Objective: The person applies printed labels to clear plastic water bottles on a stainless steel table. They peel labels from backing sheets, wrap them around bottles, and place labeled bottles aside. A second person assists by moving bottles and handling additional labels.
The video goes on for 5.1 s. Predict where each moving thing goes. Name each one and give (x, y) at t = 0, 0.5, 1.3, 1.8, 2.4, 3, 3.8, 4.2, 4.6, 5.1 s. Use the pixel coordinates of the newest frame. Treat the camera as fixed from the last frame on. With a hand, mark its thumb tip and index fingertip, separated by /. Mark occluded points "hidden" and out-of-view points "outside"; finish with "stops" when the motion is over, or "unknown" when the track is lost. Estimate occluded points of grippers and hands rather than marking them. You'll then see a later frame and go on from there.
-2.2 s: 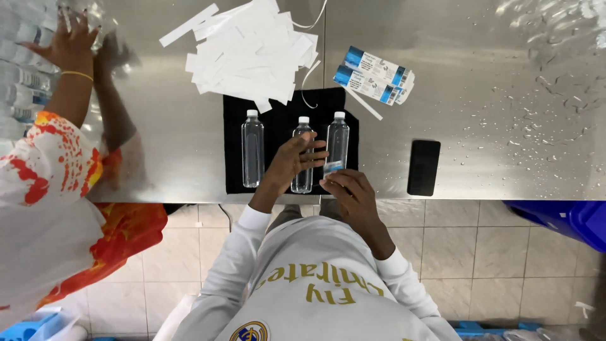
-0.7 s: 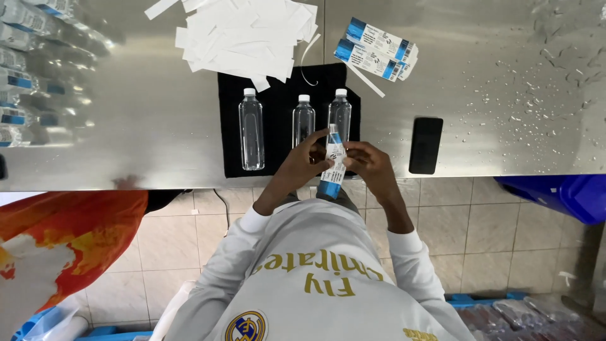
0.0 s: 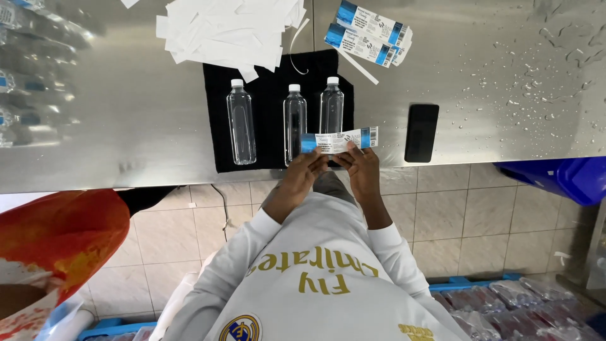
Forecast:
clear water bottle with white cap: (331, 113) (331, 113) (331, 113) (331, 113) (331, 113) (336, 120) (254, 146) (149, 150) (126, 142) (120, 147)
blue and white printed label: (339, 141) (331, 143) (335, 144) (335, 144) (328, 142) (326, 141) (252, 148) (164, 148) (141, 138) (142, 143)
blue and white printed label: hidden hidden hidden hidden hidden hidden hidden hidden (356, 38) (300, 119)
left hand: (320, 148)/(325, 150) (315, 141)/(310, 138) (318, 147)/(308, 140) (318, 145)/(312, 139) (320, 144)/(314, 146) (321, 135)/(315, 137) (268, 153)/(246, 128) (187, 144)/(155, 141) (158, 133)/(108, 154) (274, 109)/(273, 97)
right hand: (352, 144)/(351, 145) (346, 141)/(348, 144) (350, 142)/(351, 141) (349, 142)/(349, 142) (344, 143)/(350, 134) (325, 134)/(324, 128) (241, 170)/(256, 119) (327, 61)/(325, 45) (373, 28)/(370, 20) (313, 119)/(314, 108)

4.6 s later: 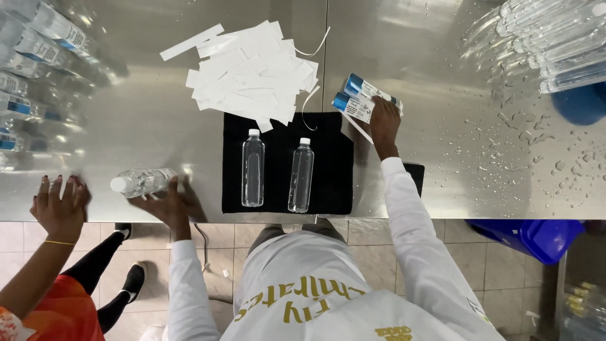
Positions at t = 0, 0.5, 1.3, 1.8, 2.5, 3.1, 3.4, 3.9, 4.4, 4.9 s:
clear water bottle with white cap: (301, 176) (301, 176) (301, 176) (301, 176) (301, 176) (301, 176) (301, 176) (301, 176) (312, 160) (318, 163)
blue and white printed label: (360, 109) (320, 174) (332, 198) (315, 183) (320, 179) (365, 156) (385, 151) (299, 172) (298, 183) (319, 186)
white backing paper strip: hidden hidden hidden hidden hidden (291, 137) (247, 95) hidden hidden hidden
left hand: (176, 174)/(121, 192) (298, 163)/(297, 152) (320, 183)/(321, 177) (287, 170)/(288, 162) (283, 189)/(299, 178) (252, 122)/(261, 119) (233, 105)/(201, 102) (289, 183)/(277, 160) (285, 182)/(283, 177) (309, 188)/(305, 185)
right hand: (375, 103)/(373, 97) (332, 174)/(333, 165) (328, 187)/(335, 176) (365, 184)/(368, 182) (342, 179)/(336, 178) (380, 166)/(377, 165) (397, 160)/(393, 156) (349, 182)/(337, 179) (300, 182)/(325, 163) (336, 187)/(337, 185)

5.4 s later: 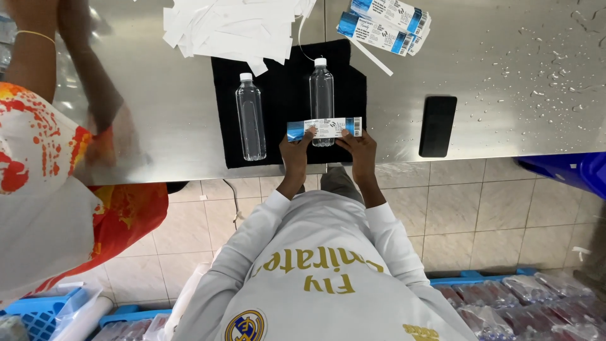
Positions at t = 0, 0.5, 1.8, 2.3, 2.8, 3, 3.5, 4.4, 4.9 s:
clear water bottle with white cap: (322, 101) (322, 101) (278, 126) (146, 144) (130, 138) stops
blue and white printed label: (324, 129) (322, 130) (279, 141) (160, 141) (148, 135) stops
blue and white printed label: hidden hidden hidden (366, 34) (364, 39) (364, 44) (337, 106) (338, 139) (328, 127)
left hand: (317, 130)/(299, 120) (318, 130)/(298, 121) (294, 160)/(267, 120) (186, 127)/(153, 126) (166, 151)/(136, 171) (217, 157)/(181, 161) (318, 88)/(314, 76) (329, 122)/(329, 112) (298, 109)/(300, 99)
right hand: (342, 129)/(346, 125) (337, 131)/(340, 130) (267, 161)/(278, 133) (359, 51)/(361, 35) (364, 57)/(369, 40) (369, 63)/(370, 49) (345, 103)/(348, 80) (333, 122)/(342, 109) (370, 116)/(373, 112)

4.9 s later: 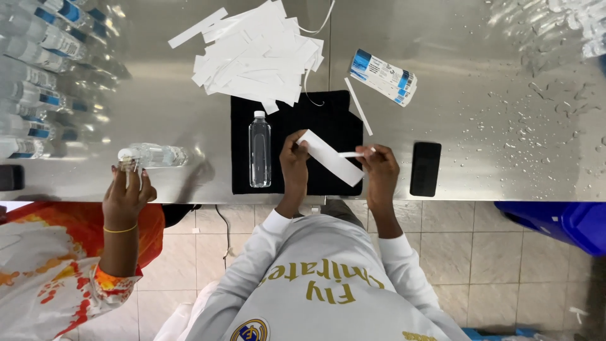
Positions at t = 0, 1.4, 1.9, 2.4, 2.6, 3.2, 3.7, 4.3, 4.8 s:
clear water bottle with white cap: (259, 151) (259, 151) (259, 151) (259, 151) (259, 151) (293, 140) stops
blue and white printed label: (330, 157) (342, 134) (436, 119) (279, 153) (237, 164) (284, 151) (295, 163) stops
white backing paper strip: hidden (302, 123) (246, 64) hidden hidden hidden hidden hidden hidden
left hand: (305, 141)/(307, 133) (285, 124)/(293, 126) (252, 69)/(242, 66) (297, 168)/(282, 148) (236, 169)/(224, 159) (273, 154)/(271, 148) (284, 170)/(278, 165) (286, 167)/(285, 166) (286, 163)/(283, 162)
right hand: (367, 151)/(369, 148) (369, 142)/(364, 141) (463, 148)/(459, 149) (288, 172)/(283, 154) (265, 138)/(282, 126) (302, 156)/(312, 125) (305, 162)/(310, 163) (308, 164)/(311, 165) (309, 165)/(315, 154)

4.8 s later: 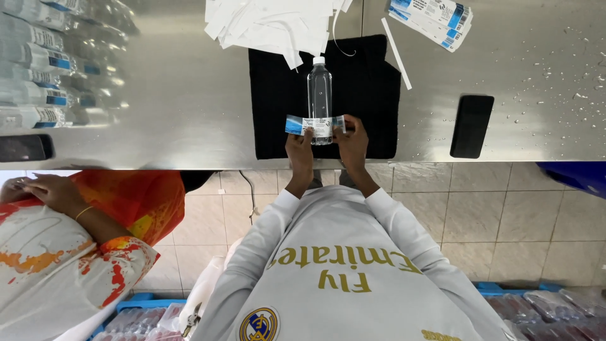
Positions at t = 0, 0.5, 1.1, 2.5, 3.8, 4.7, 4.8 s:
clear water bottle with white cap: (320, 99) (311, 95) (318, 102) hidden hidden (148, 140) (148, 140)
clear water bottle with white cap: hidden hidden hidden hidden hidden (280, 115) (258, 117)
clear water bottle with white cap: hidden hidden hidden hidden hidden (338, 112) (324, 109)
blue and white printed label: (317, 126) (301, 119) (303, 117) hidden hidden (163, 138) (163, 138)
left hand: (311, 126)/(308, 125) (301, 123)/(300, 128) (311, 143)/(291, 115) outside outside (299, 113)/(269, 99) (279, 114)/(243, 96)
right hand: (336, 127)/(343, 115) (298, 115)/(313, 109) (291, 132)/(304, 93) outside outside (366, 117)/(374, 106) (362, 117)/(384, 100)

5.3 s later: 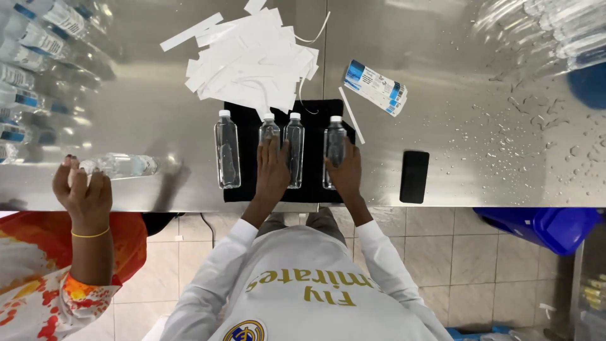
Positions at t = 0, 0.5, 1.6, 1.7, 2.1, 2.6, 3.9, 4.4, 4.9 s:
clear water bottle with white cap: (269, 147) (252, 149) (255, 158) stops
blue and white printed label: hidden hidden (369, 90) (350, 115) (329, 155) (305, 173) (320, 170) (312, 174) (323, 170)
left hand: (283, 161)/(286, 140) (278, 170)/(276, 153) (330, 153)/(325, 140) (330, 137)/(318, 123) (313, 148)/(313, 139) (294, 165)/(297, 158) (295, 155)/(304, 141) (306, 150)/(309, 136) (321, 159)/(326, 154)
right hand: (324, 156)/(345, 136) (333, 175)/(331, 161) (378, 103)/(374, 97) (369, 118)/(366, 112) (327, 158)/(334, 142) (302, 170)/(309, 156) (350, 165)/(347, 160) (332, 162)/(330, 154) (328, 159)/(324, 159)

